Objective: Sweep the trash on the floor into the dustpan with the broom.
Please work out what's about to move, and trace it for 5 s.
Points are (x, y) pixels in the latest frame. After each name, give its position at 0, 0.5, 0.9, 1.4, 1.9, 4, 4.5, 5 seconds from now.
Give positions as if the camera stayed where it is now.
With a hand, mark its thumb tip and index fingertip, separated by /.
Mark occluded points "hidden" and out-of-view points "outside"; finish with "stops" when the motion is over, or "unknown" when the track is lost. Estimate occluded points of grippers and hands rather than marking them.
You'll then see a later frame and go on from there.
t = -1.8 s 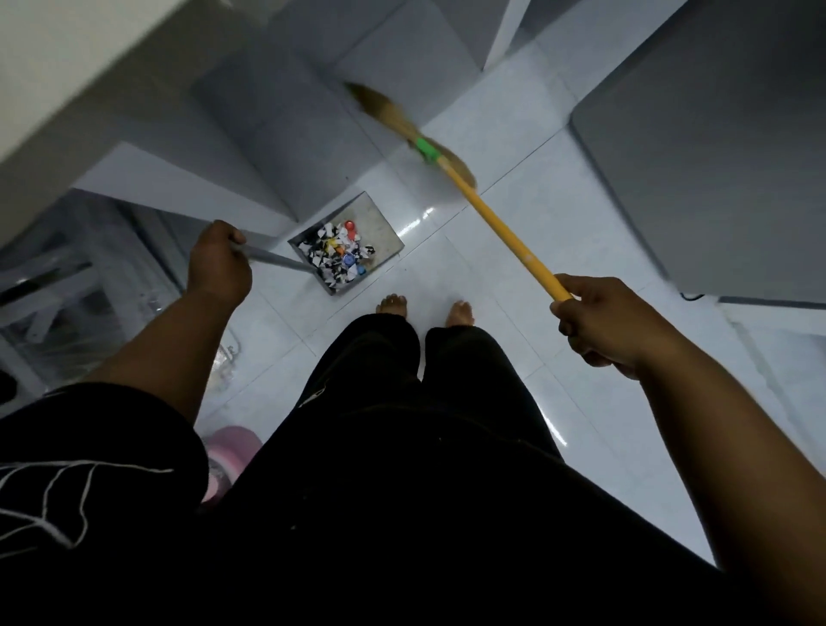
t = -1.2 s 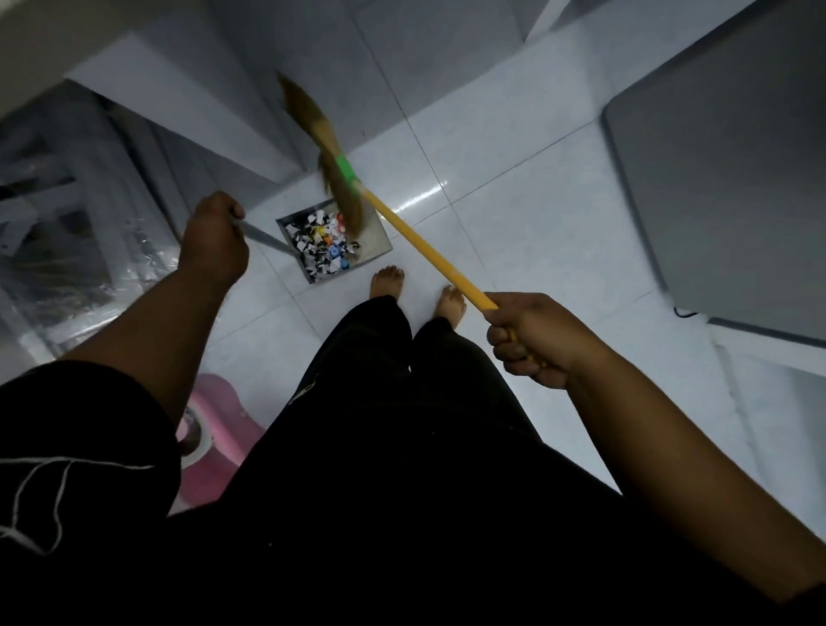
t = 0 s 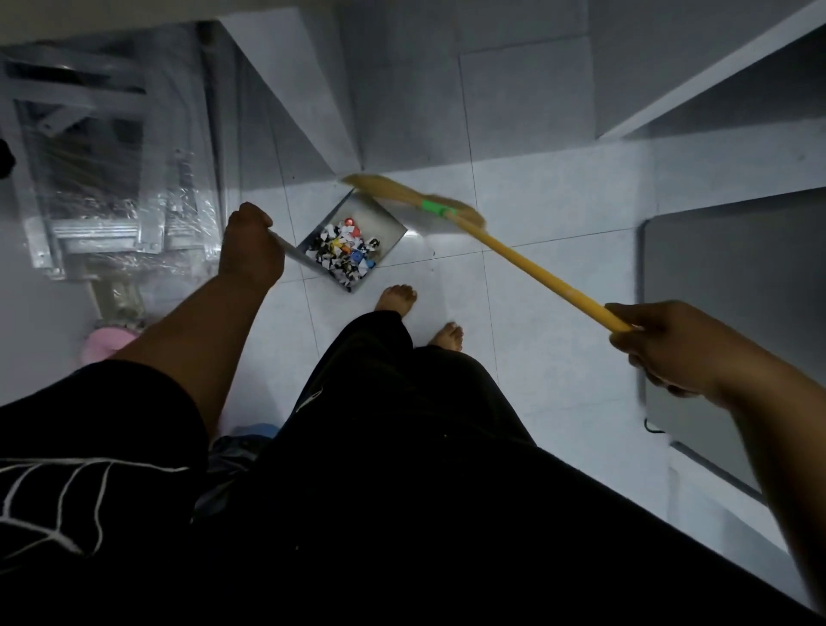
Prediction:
yellow-handled straw broom: (480, 235) (447, 196) (425, 244) (520, 249) (627, 370) hidden outside (811, 164)
gray long-handled dustpan: (352, 240) (323, 259) (312, 259) (365, 247) (507, 257) (666, 157) (632, 132) (621, 134)
pile of paper scraps and bottle caps: (343, 250) (317, 273) (306, 273) (353, 258) (491, 258) (650, 155) (617, 131) (605, 136)
left hand: (260, 235)/(262, 221) (219, 262)/(222, 250) (217, 265)/(216, 253) (274, 232)/(285, 223) (454, 202)/(463, 203) (650, 57)/(669, 61) (596, 49)/(599, 49) (568, 65)/(571, 65)
right hand: (617, 335)/(596, 323) (502, 271)/(501, 268) (560, 315)/(542, 295) (610, 362)/(604, 341) (631, 522)/(620, 515) unknown

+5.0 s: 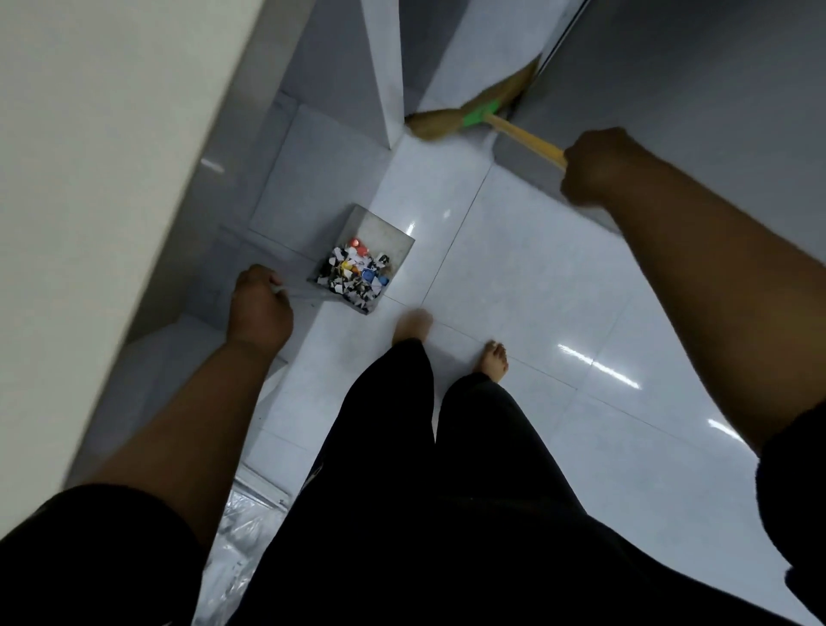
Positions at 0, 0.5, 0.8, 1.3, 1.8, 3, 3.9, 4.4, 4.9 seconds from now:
yellow-handled straw broom: (503, 127) (491, 147) (459, 232) (448, 209) (359, 289) (398, 275) (715, 429) (804, 557) (791, 547)
gray long-handled dustpan: (363, 258) (366, 265) (362, 270) (349, 286) (339, 292) (329, 306) (527, 312) (648, 389) (682, 421)
pile of paper scraps and bottle caps: (355, 274) (358, 281) (356, 286) (342, 302) (334, 303) (320, 320) (509, 315) (632, 385) (670, 416)
left hand: (270, 290)/(273, 283) (268, 293)/(277, 286) (267, 302)/(270, 293) (248, 310)/(253, 299) (238, 318)/(246, 306) (231, 334)/(238, 322) (458, 268)/(467, 265) (614, 321)/(620, 321) (678, 363)/(685, 359)
right hand: (572, 184)/(582, 173) (550, 217)/(556, 220) (530, 297)/(528, 299) (595, 321)/(579, 284) (496, 365)/(472, 359) (563, 378)/(535, 349) (713, 575)/(711, 593) outside outside

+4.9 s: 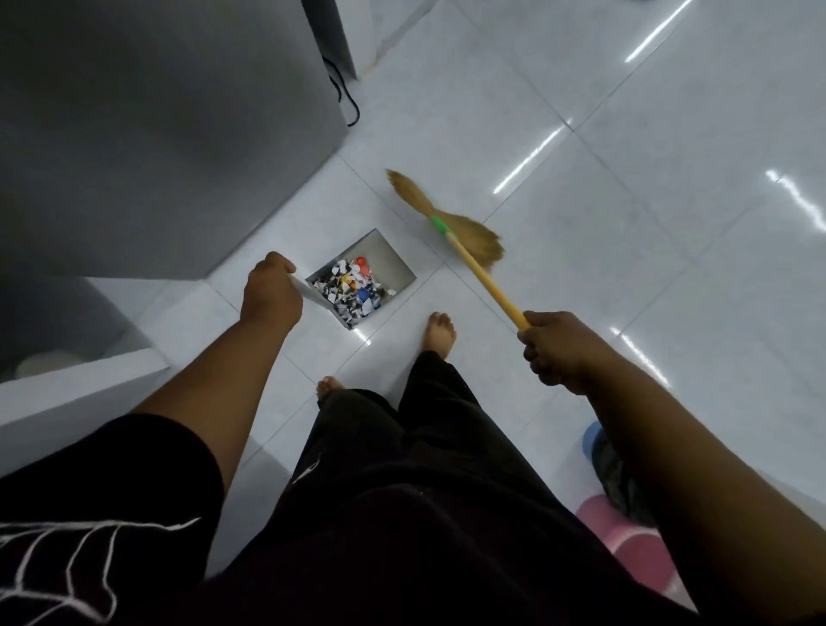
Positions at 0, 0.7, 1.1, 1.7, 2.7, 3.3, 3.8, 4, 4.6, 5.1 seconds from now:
yellow-handled straw broom: (462, 250) (523, 208) (627, 235) (701, 448) outside outside outside outside outside outside
gray long-handled dustpan: (360, 279) (405, 247) (456, 227) (543, 243) outside outside outside outside outside outside
pile of paper scraps and bottle caps: (350, 289) (428, 247) (512, 229) (635, 254) outside outside outside outside outside outside
left hand: (283, 282)/(287, 271) (314, 237)/(322, 233) (371, 199)/(366, 181) (533, 187)/(529, 184) outside outside outside outside outside/(730, 608) (706, 584)/(692, 565)
right hand: (528, 342)/(524, 335) (601, 336)/(588, 320) (640, 333)/(617, 328) (774, 484)/(776, 487) outside outside outside outside outside outside

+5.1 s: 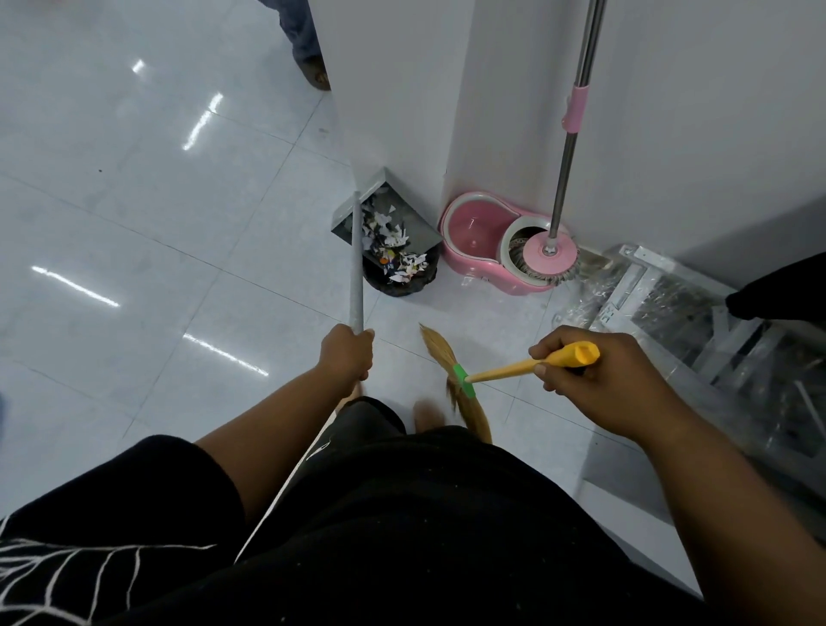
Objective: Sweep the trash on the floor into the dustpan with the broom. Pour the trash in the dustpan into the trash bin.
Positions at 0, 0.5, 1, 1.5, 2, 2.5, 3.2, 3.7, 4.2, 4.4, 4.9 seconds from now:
yellow-handled straw broom: (501, 372) (497, 376) (488, 375) (472, 371) (473, 366) (474, 356) (477, 358) (480, 351) (457, 353) (400, 363) (99, 450)
gray long-handled dustpan: (386, 219) (387, 213) (382, 203) (385, 211) (382, 207) (382, 213) (379, 215) (375, 277) (318, 358) (268, 397) (114, 520)
pile of paper scraps and bottle caps: (392, 245) (395, 248) (399, 262) stops
left hand: (369, 330)/(364, 338) (353, 367)/(347, 372) (346, 382)/(336, 383) (337, 403)/(324, 398) (342, 384)/(330, 382) (332, 389)/(319, 385) (329, 395)/(317, 387) (322, 210)/(304, 209) (236, 252)/(230, 255) (171, 317)/(165, 318) outside
right hand: (537, 368)/(535, 359) (533, 372)/(530, 364) (514, 370)/(513, 365) (506, 368)/(504, 361) (506, 361)/(503, 356) (508, 353)/(504, 347) (509, 353)/(505, 347) (519, 327)/(515, 318) (472, 293)/(483, 293) (405, 300)/(410, 302) (86, 383)/(85, 375)

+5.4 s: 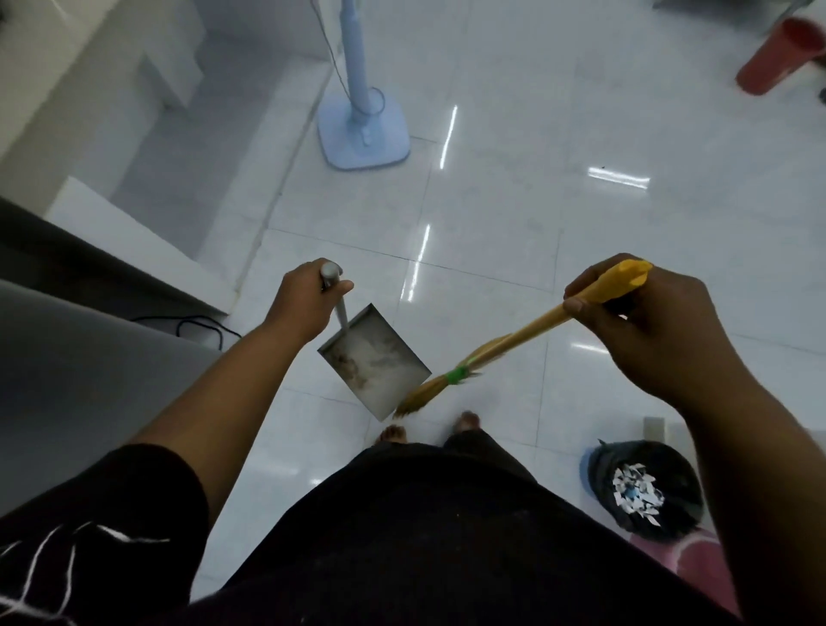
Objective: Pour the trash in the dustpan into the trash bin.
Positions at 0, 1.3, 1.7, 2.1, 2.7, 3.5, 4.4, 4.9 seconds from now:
yellow-handled straw broom: (501, 348) (258, 123) (193, 114) (178, 112) (156, 130) (142, 178) (159, 180) (159, 180)
gray long-handled dustpan: (374, 361) (292, 311) (276, 304) (264, 299) stops
left hand: (348, 282)/(341, 281) (173, 205)/(164, 207) (147, 198)/(145, 204) (143, 203)/(140, 205) (138, 213)/(138, 214) (148, 207)/(139, 207) (87, 187)/(67, 203) (31, 225)/outside
right hand: (570, 305)/(574, 300) (240, 33)/(244, 31) (168, 39)/(174, 38) (152, 47)/(158, 48) (117, 78)/(127, 76) (70, 150)/(87, 143) (78, 135)/(74, 129) (29, 168)/outside

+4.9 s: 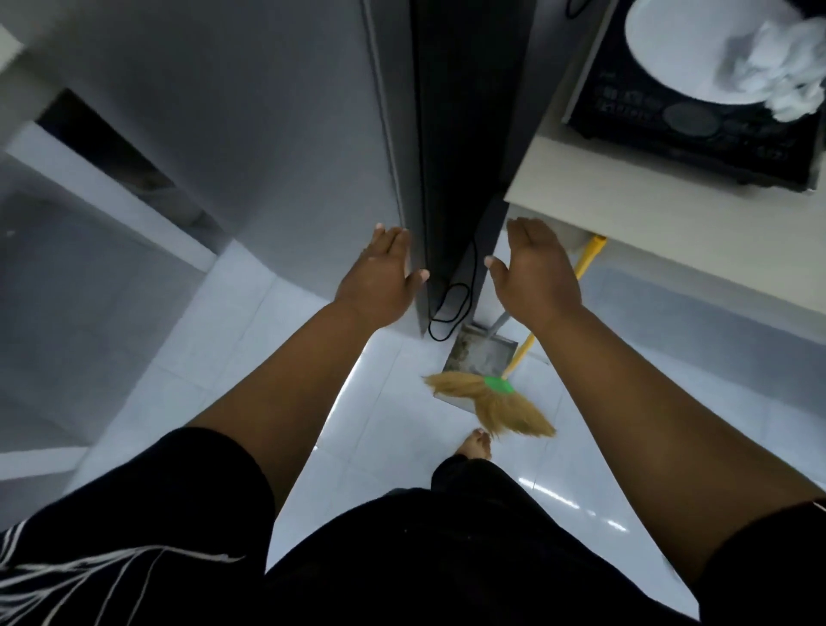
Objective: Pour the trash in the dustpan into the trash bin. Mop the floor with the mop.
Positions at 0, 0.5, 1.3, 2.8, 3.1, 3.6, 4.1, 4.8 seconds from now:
left hand: (423, 268)/(400, 228) (150, 393)/(102, 359) outside outside outside outside outside outside
right hand: (493, 258)/(517, 223) (249, 342)/(260, 286) outside outside outside outside outside outside

